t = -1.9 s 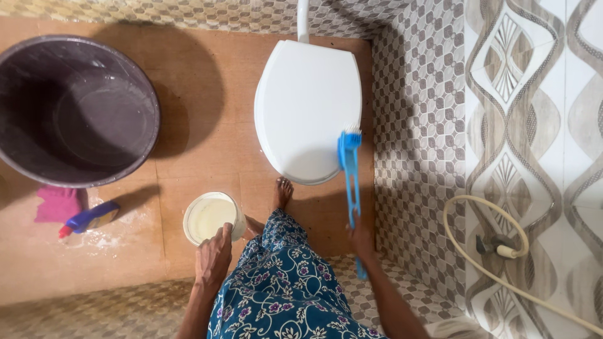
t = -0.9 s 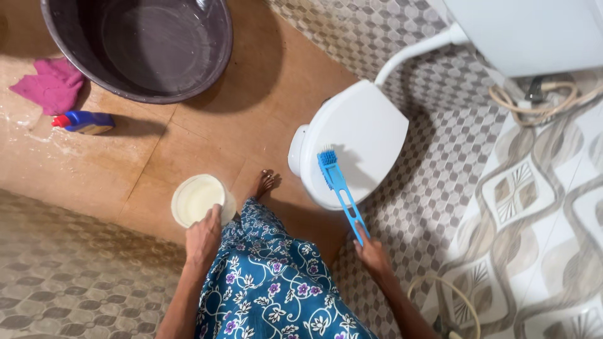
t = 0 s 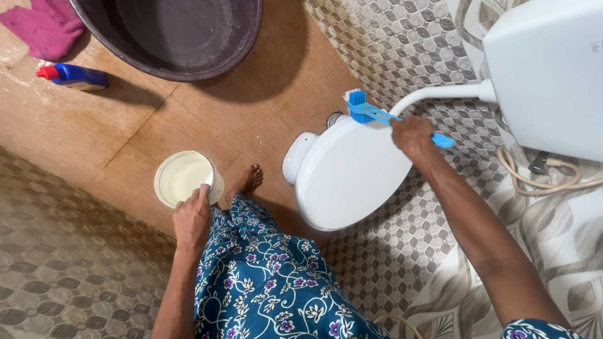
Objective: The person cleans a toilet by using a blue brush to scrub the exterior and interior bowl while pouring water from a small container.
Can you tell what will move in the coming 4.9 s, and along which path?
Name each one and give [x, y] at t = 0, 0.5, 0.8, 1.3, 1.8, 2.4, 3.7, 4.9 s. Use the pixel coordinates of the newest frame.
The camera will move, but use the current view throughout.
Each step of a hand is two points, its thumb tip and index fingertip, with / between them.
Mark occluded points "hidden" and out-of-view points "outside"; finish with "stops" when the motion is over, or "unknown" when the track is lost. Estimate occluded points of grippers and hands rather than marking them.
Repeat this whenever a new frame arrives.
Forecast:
blue toilet brush: [388, 120] [364, 138] [381, 129] [339, 188] [335, 233] [372, 265] [334, 257] [332, 256]
white plastic mug: [187, 180] [192, 179] [193, 178] [230, 136] [240, 179] [368, 175] [369, 165] [371, 170]
left hand: [204, 200]/[207, 190] [208, 199]/[209, 190] [209, 199]/[211, 191] [241, 162]/[246, 149] [248, 201]/[251, 178] [354, 195]/[359, 191] [358, 181]/[367, 180] [360, 186]/[372, 185]
right hand: [398, 126]/[392, 122] [380, 146]/[367, 137] [391, 138]/[384, 132] [348, 203]/[342, 191] [337, 255]/[344, 244] [356, 275]/[353, 270] [325, 269]/[330, 263] [322, 269]/[326, 265]

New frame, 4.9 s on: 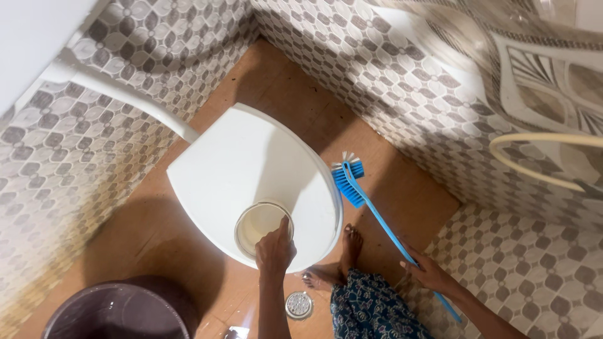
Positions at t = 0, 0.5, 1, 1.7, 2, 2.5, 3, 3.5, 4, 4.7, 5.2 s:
blue toilet brush: [389, 233] [328, 135] [349, 161] [361, 238] [329, 161] [374, 258] [354, 208] [362, 282] [340, 248] [390, 257] [361, 190]
white plastic mug: [264, 229] [271, 228] [274, 227] [271, 217] [274, 221] stops
left hand: [285, 237]/[284, 217] [290, 238]/[287, 216] [293, 236]/[292, 215] [289, 229]/[289, 208] [291, 232]/[291, 211] stops
right hand: [402, 259]/[402, 237] [344, 157]/[339, 135] [366, 190]/[364, 165] [361, 269]/[367, 242] [344, 194]/[343, 169] [375, 290]/[382, 262] [357, 237]/[363, 210] [355, 314]/[368, 284] [327, 269]/[343, 242] [395, 292]/[395, 258] [368, 221]/[368, 191]

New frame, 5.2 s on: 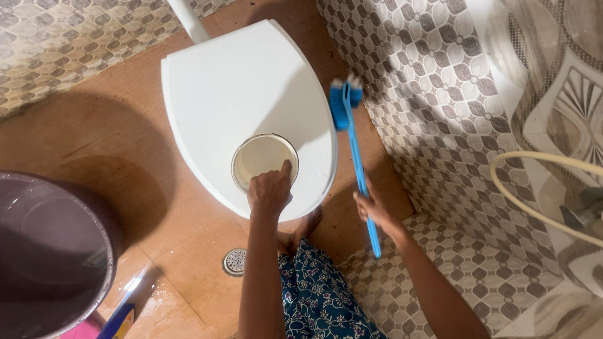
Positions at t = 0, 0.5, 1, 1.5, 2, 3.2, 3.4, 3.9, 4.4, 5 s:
blue toilet brush: [358, 165] [375, 212] [364, 177] [283, 109] [134, 66] [128, 126] [165, 173] [151, 168] [188, 195] [282, 219]
white plastic mug: [265, 165] [271, 164] [281, 174] [298, 173] [299, 164] [307, 153] [302, 157] [304, 155] [296, 166] [206, 293]
left hand: [279, 181]/[285, 161] [287, 182]/[287, 163] [297, 188]/[294, 169] [316, 188]/[306, 173] [316, 177]/[314, 177] [326, 174]/[322, 178] [326, 174]/[322, 177] [323, 173]/[322, 174] [326, 175]/[322, 172] [232, 302]/[227, 289]
right hand: [354, 196]/[363, 170] [375, 242]/[381, 216] [360, 204]/[369, 177] [309, 144]/[298, 114] [149, 69]/[126, 66] [142, 137]/[130, 127] [176, 177]/[164, 173] [163, 177]/[153, 175] [195, 187]/[179, 195] [298, 207]/[273, 214]

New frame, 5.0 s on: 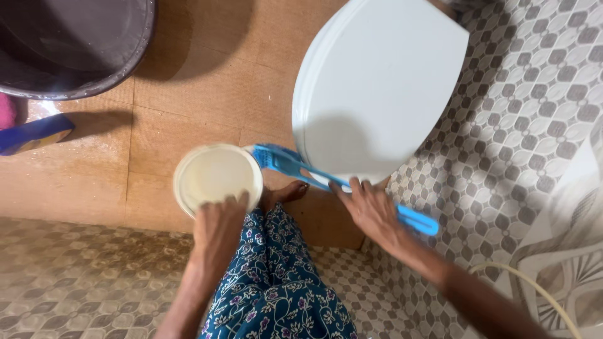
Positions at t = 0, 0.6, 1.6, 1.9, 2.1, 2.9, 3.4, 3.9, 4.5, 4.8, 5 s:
blue toilet brush: [339, 186] [341, 240] [341, 205] [321, 166] [333, 198] [341, 197] [393, 227] [364, 208] [422, 241] [373, 252] [346, 242]
white plastic mug: [219, 182] [372, 117] [190, 205] [224, 202] [232, 194] [218, 199] [224, 197] [226, 197] [223, 201] [304, 146] [339, 125]
left hand: [235, 210]/[239, 196] [352, 143]/[352, 144] [219, 213]/[215, 206] [243, 207]/[235, 198] [248, 196]/[236, 190] [227, 205]/[214, 199] [232, 203]/[218, 199] [235, 205]/[220, 199] [235, 207]/[222, 202] [315, 187]/[318, 173] [341, 160]/[343, 154]
right hand: [362, 190]/[335, 176] [360, 253]/[359, 247] [370, 222]/[363, 211] [345, 179]/[343, 173] [357, 210]/[354, 203] [380, 210]/[368, 203] [423, 238]/[412, 225] [404, 219]/[385, 207] [435, 267]/[437, 259] [360, 265]/[367, 258] [333, 247]/[327, 249]

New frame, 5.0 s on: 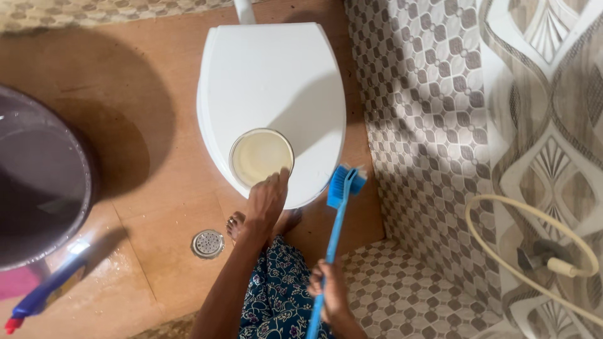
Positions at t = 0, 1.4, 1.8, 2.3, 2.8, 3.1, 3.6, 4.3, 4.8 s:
blue toilet brush: [332, 250] [308, 257] [348, 160] [344, 243] [361, 121] [357, 123] [342, 145] [328, 106] [288, 103]
white plastic mug: [262, 158] [268, 158] [266, 158] [269, 159] [269, 160] [268, 163] [273, 165] [272, 166] [281, 172]
left hand: [282, 185]/[280, 179] [286, 171]/[287, 163] [285, 172]/[286, 165] [286, 172]/[287, 167] [287, 172]/[288, 167] [288, 174]/[288, 170] [290, 177]/[289, 173] [291, 178]/[289, 175] [296, 187]/[295, 186]
right hand: [320, 260]/[320, 264] [288, 280]/[308, 258] [333, 193]/[351, 167] [331, 266]/[347, 240] [355, 159]/[368, 125] [353, 162]/[363, 136] [342, 183]/[346, 156] [332, 143]/[334, 118] [312, 135]/[300, 113]

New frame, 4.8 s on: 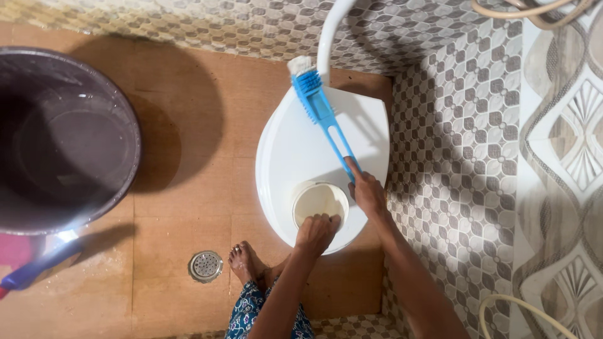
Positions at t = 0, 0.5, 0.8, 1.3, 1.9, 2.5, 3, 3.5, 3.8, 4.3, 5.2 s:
blue toilet brush: [341, 149] [335, 187] [362, 174] [357, 199] [325, 223] [348, 229] [355, 216] [353, 271] [356, 207] [320, 189] [360, 277]
white plastic mug: [318, 208] [307, 239] [308, 242] [257, 260] [223, 272] [215, 280] [226, 279] [228, 278] [227, 274] stops
left hand: [328, 226]/[328, 225] [316, 261]/[315, 259] [319, 263]/[317, 259] [269, 285]/[274, 273] [243, 289]/[243, 280] [236, 297]/[236, 289] [246, 298]/[246, 290] [248, 295]/[247, 283] [246, 293]/[246, 285] stops
right hand: [353, 183]/[349, 160] [361, 212]/[348, 193] [368, 210]/[369, 190] [366, 231]/[365, 211] [339, 257]/[336, 236] [349, 267]/[355, 243] [353, 260]/[360, 235] [359, 306]/[362, 280] [354, 245]/[360, 220] [342, 221]/[333, 198] [364, 309]/[365, 284]

